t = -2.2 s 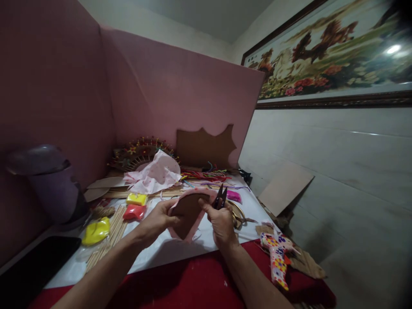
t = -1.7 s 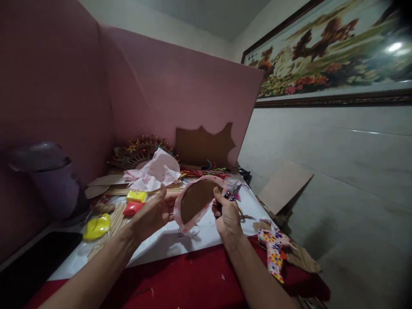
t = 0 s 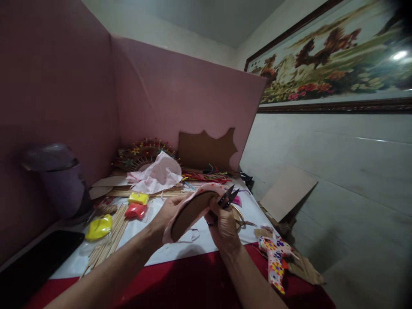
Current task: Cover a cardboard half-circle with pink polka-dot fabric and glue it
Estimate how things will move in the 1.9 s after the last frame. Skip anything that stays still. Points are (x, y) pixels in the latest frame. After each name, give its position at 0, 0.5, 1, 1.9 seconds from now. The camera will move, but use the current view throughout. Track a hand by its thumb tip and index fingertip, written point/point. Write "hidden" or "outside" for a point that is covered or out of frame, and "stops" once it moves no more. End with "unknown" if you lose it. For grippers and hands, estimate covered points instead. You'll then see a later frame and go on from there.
cardboard half-circle with pink polka-dot fabric: (192, 212) (193, 210) (175, 208) (178, 209)
small black thread snips: (227, 198) (223, 199) (220, 199) (230, 216)
left hand: (193, 196)/(200, 202) (188, 191)/(200, 191) (177, 207)/(184, 187) (173, 212)/(186, 188)

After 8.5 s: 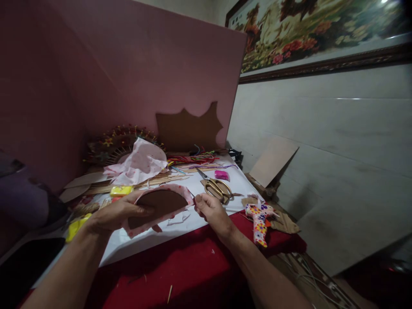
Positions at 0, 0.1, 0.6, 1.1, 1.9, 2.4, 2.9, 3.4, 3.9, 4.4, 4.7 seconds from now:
small black thread snips: (195, 201) (194, 200) (188, 197) (189, 197) (191, 195) (187, 193) stops
left hand: (153, 215)/(171, 195) (151, 212)/(170, 191) (145, 211)/(165, 188) (142, 212)/(163, 189) (140, 214)/(162, 191) (142, 215)/(163, 192) stops
right hand: (195, 194)/(197, 209) (194, 194)/(196, 208) (186, 193)/(187, 205) (189, 192)/(188, 203) (192, 193)/(190, 204) (186, 192)/(189, 203) (187, 192)/(190, 203) (187, 191)/(190, 203) (184, 190)/(186, 201) (184, 191)/(186, 202) (186, 190)/(191, 203)

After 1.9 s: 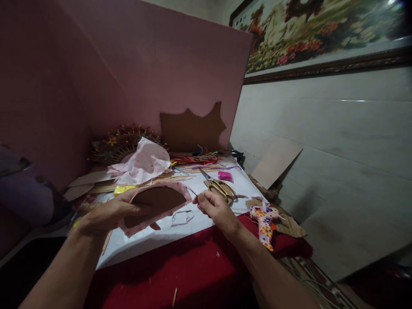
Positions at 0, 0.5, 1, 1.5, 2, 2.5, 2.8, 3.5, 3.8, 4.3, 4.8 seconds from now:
small black thread snips: (196, 196) (192, 194) (192, 194) (191, 193) stops

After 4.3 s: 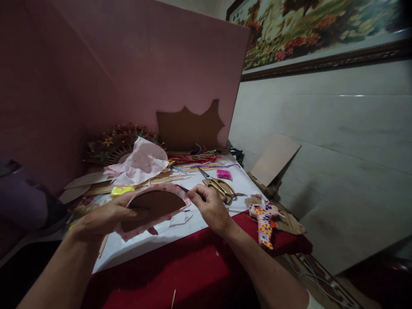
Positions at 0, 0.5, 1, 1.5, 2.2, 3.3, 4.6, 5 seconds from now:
cardboard half-circle with pink polka-dot fabric: (153, 209) (152, 209) (153, 209) (155, 199) (171, 201) (168, 200) (161, 184) (162, 185)
small black thread snips: (186, 191) (188, 190) (194, 185) (198, 184) (198, 168) (191, 170) (194, 212) (195, 210)
left hand: (146, 216)/(167, 194) (145, 215)/(166, 193) (146, 215)/(167, 195) (156, 200)/(163, 172) (168, 196)/(177, 183) (167, 201)/(170, 192) (158, 182)/(162, 171) (161, 182)/(164, 172)
right hand: (188, 191)/(189, 201) (189, 191)/(191, 203) (194, 185)/(192, 196) (186, 186)/(190, 193) (184, 180)/(188, 178) (177, 174)/(179, 173) (202, 195)/(193, 211) (203, 192)/(194, 205)

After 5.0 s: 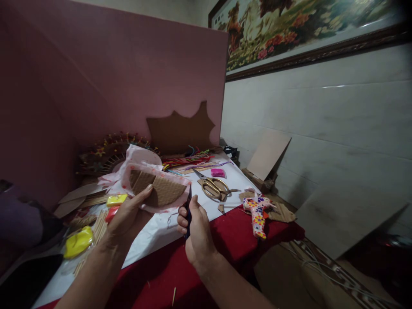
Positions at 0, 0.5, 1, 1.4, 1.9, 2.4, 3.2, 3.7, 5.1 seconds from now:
cardboard half-circle with pink polka-dot fabric: (156, 189) (156, 189) (156, 189) (157, 190) (155, 190) (157, 191) (156, 191) (153, 193) (152, 199)
small black thread snips: (189, 210) (189, 208) (189, 208) (191, 206) (191, 208) (192, 208) (194, 206) (206, 207) (196, 215)
left hand: (154, 187)/(156, 177) (154, 188)/(155, 176) (154, 187)/(155, 175) (155, 188)/(156, 176) (153, 188)/(153, 175) (154, 189)/(155, 176) (155, 190)/(156, 176) (150, 191)/(149, 174) (147, 193)/(145, 175)
right hand: (194, 192)/(188, 206) (194, 190)/(190, 206) (194, 191)/(188, 206) (195, 190)/(191, 206) (195, 192)/(190, 207) (194, 193)/(191, 209) (196, 192)/(192, 206) (210, 194)/(201, 207) (199, 208)/(194, 225)

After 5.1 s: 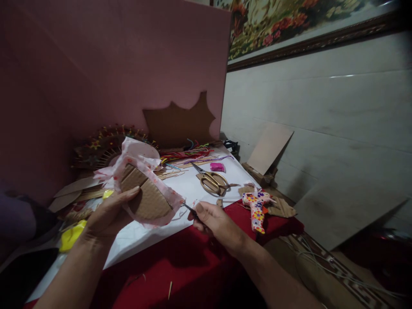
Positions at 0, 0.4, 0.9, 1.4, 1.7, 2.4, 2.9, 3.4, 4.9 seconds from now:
cardboard half-circle with pink polka-dot fabric: (147, 194) (148, 195) (147, 195) (146, 195) (146, 195) (145, 194) (145, 187) (135, 182) (162, 177)
small black thread snips: (192, 211) (192, 208) (191, 207) (190, 206) (189, 205) (192, 203) (197, 198) (188, 188) hidden
right hand: (196, 203)/(191, 221) (193, 198)/(188, 214) (194, 197)/(188, 213) (191, 197)/(186, 213) (192, 197)/(186, 212) (195, 195)/(188, 211) (188, 199)/(192, 193) (185, 195)/(189, 190) (167, 183)/(170, 178)

